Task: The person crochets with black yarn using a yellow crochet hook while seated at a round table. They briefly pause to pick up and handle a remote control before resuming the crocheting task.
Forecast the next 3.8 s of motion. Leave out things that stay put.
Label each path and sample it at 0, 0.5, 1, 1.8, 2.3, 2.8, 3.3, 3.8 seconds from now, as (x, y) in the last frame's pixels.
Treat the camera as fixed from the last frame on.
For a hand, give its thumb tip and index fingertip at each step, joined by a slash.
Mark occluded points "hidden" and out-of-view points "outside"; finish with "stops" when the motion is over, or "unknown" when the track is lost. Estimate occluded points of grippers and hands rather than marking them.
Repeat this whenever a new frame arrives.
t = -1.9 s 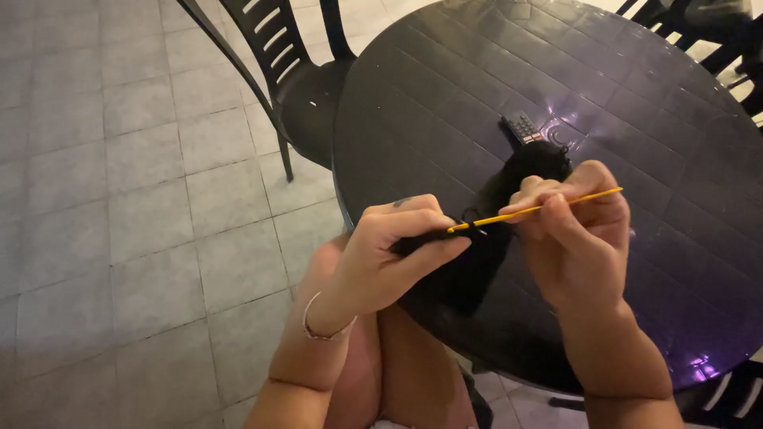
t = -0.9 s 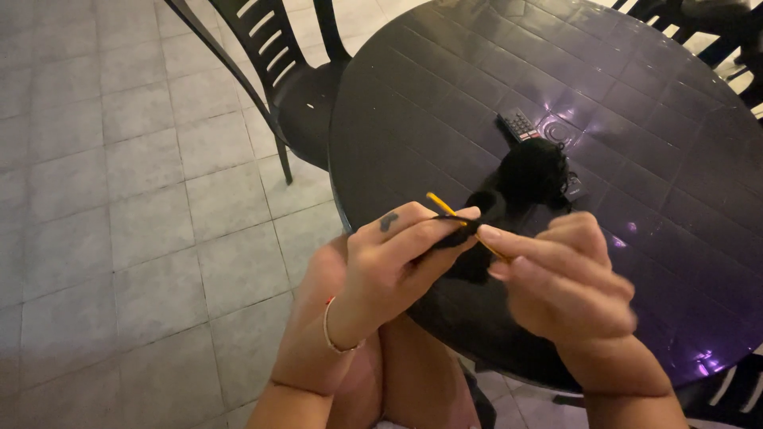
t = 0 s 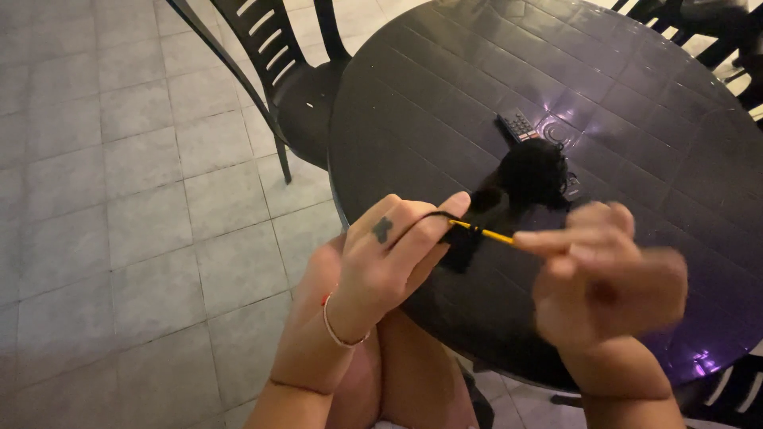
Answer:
yellow crochet hook: (548, 253) (527, 252) (559, 231) (562, 222) (529, 289) (531, 248) (547, 227) (522, 288)
black crocheted piece: (460, 248) (477, 276) (456, 308) (451, 275) (454, 264) (467, 278) (450, 279) (452, 245)
left hand: (456, 224)/(460, 198) (466, 242)/(476, 225) (459, 259)/(478, 255) (459, 244)/(462, 236) (466, 235)/(463, 221) (463, 246)/(461, 223) (459, 246)/(464, 227) (463, 213)/(442, 225)
right hand: (556, 253)/(573, 256) (519, 242)/(535, 263) (572, 232)/(585, 223) (567, 213)/(579, 217) (521, 291)/(537, 299) (529, 252)/(548, 251) (553, 219)/(574, 222) (525, 295)/(530, 307)

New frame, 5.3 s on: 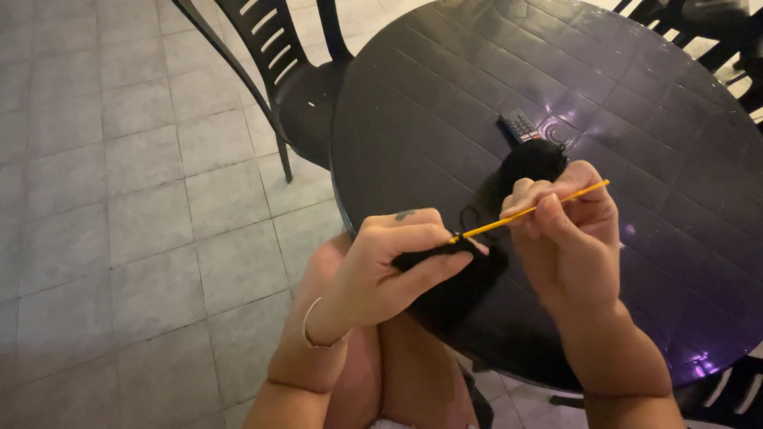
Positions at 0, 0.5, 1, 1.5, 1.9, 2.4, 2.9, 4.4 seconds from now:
yellow crochet hook: (529, 211) (576, 239) (541, 277) (489, 255) (542, 235) (545, 218) (533, 262) (533, 215)
black crocheted piece: (458, 286) (449, 279) (449, 262) (459, 253) (461, 276) (446, 278) (448, 238) (441, 276)
left hand: (464, 256)/(478, 250) (465, 243)/(478, 222) (459, 229)/(472, 205) (467, 231)/(473, 201) (467, 240)/(468, 236) (460, 241)/(473, 221) (452, 219)/(457, 194) (463, 250)/(464, 245)
right hand: (544, 200)/(554, 202) (583, 230)/(599, 234) (544, 276)/(542, 298) (483, 264)/(497, 273) (540, 235)/(563, 233) (548, 208)/(565, 211) (540, 258)/(538, 284) (538, 207)/(551, 212)

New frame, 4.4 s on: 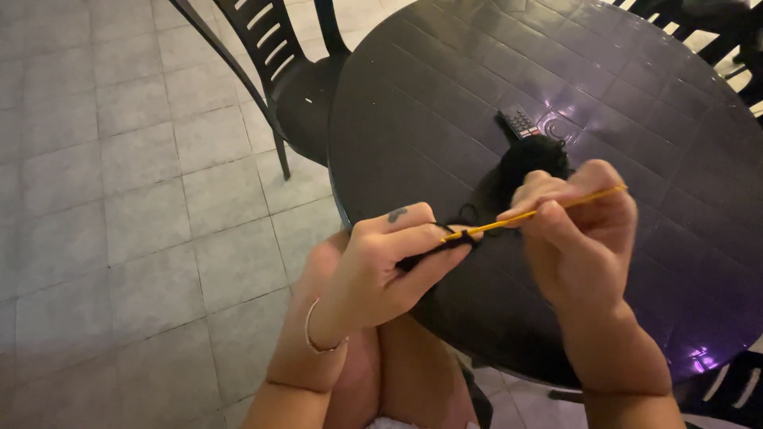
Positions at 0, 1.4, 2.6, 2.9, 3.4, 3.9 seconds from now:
yellow crochet hook: (534, 213) (534, 210) (472, 224) (479, 218) (521, 186) (543, 173)
black crocheted piece: (441, 276) (414, 324) (448, 267) (456, 255) (483, 233) (505, 229)
left hand: (463, 250)/(464, 245) (452, 275)/(477, 265) (461, 216)/(455, 204) (463, 222)/(455, 207) (429, 219)/(430, 209) (432, 233)/(438, 225)
right hand: (538, 205)/(552, 211) (550, 200)/(555, 200) (467, 237)/(465, 224) (469, 228)/(467, 219) (515, 206)/(524, 188) (545, 194)/(559, 169)

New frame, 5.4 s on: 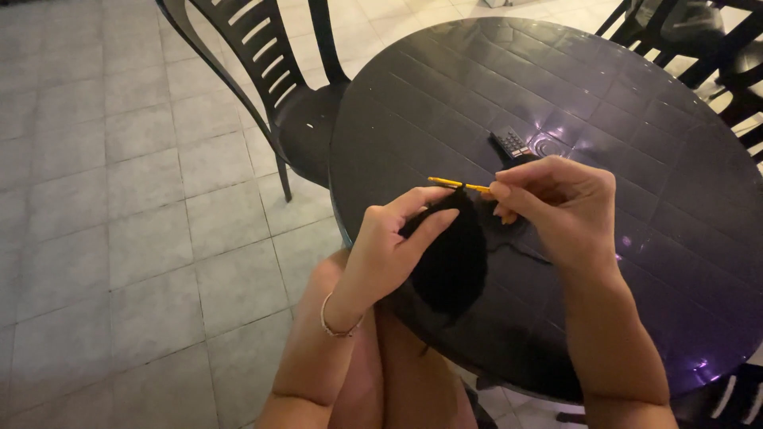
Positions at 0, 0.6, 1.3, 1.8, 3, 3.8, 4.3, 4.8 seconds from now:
yellow crochet hook: (489, 189) (502, 201) (502, 209) (502, 210) (554, 195) (515, 286) (507, 239) (550, 230)
black crocheted piece: (451, 256) (455, 268) (446, 298) (448, 306) (450, 303) (453, 289) (448, 287) (444, 287)
left hand: (452, 212)/(457, 194) (464, 232)/(463, 210) (460, 246)/(464, 229) (474, 262)/(474, 217) (471, 263)/(471, 243) (459, 242)/(458, 226) (455, 240)/(453, 225) (453, 242)/(452, 234)
right hand: (491, 186)/(497, 175) (509, 202)/(512, 195) (526, 204)/(509, 198) (527, 193)/(515, 184) (560, 177)/(570, 174) (500, 283)/(518, 289) (516, 238)/(532, 242) (549, 230)/(587, 228)

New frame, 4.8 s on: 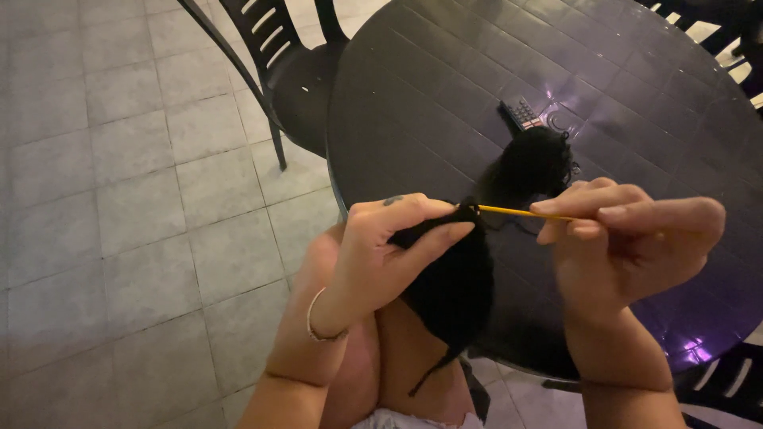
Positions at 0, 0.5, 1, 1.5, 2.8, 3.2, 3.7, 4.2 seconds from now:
yellow crochet hook: (579, 220) (547, 202) (507, 255) (558, 216) (570, 214) (557, 272) (516, 237) (579, 203)
black crocheted piece: (453, 276) (461, 285) (469, 264) (444, 322) (437, 294) (441, 279) (458, 274) (453, 277)
left hand: (465, 228)/(464, 219) (474, 238)/(474, 220) (477, 222)/(474, 204) (475, 270)/(494, 250) (464, 248)/(465, 231) (462, 233)/(463, 215) (470, 236)/(470, 215) (462, 233)/(464, 227)
right hand: (581, 221)/(624, 219) (557, 192)/(579, 195) (504, 253)/(514, 271) (578, 209)/(588, 203) (574, 198)/(600, 205) (546, 266)/(546, 287) (510, 238)/(526, 249) (607, 201)/(620, 188)

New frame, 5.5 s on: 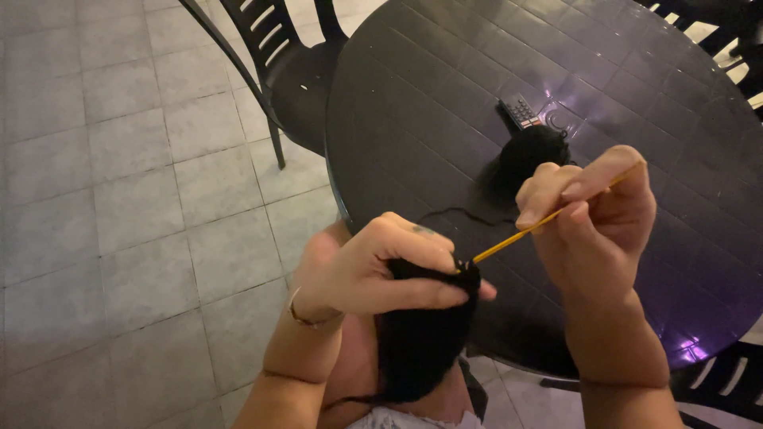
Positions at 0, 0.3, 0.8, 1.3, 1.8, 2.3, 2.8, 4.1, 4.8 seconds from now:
yellow crochet hook: (553, 216) (529, 216) (495, 202) (510, 173) (511, 157) (518, 148) (494, 132) (489, 184) (535, 164)
black crocheted piece: (427, 328) (398, 334) (435, 302) (443, 265) (461, 251) (470, 245) (463, 235) (447, 233) (438, 262)
left hand: (464, 299)/(490, 286) (443, 317)/(464, 324) (466, 259)/(441, 266) (452, 208)/(448, 219) (459, 198)/(450, 216) (456, 189)/(451, 216) (441, 181)/(440, 202) (463, 238)/(446, 214) (458, 231)/(457, 219)
right hand: (573, 205)/(578, 202) (542, 199)/(545, 197) (509, 180)/(520, 184) (496, 167)/(489, 182) (471, 179)/(470, 197) (483, 182)/(470, 190) (459, 210)/(456, 186) (458, 197)/(456, 189) (519, 164)/(544, 149)

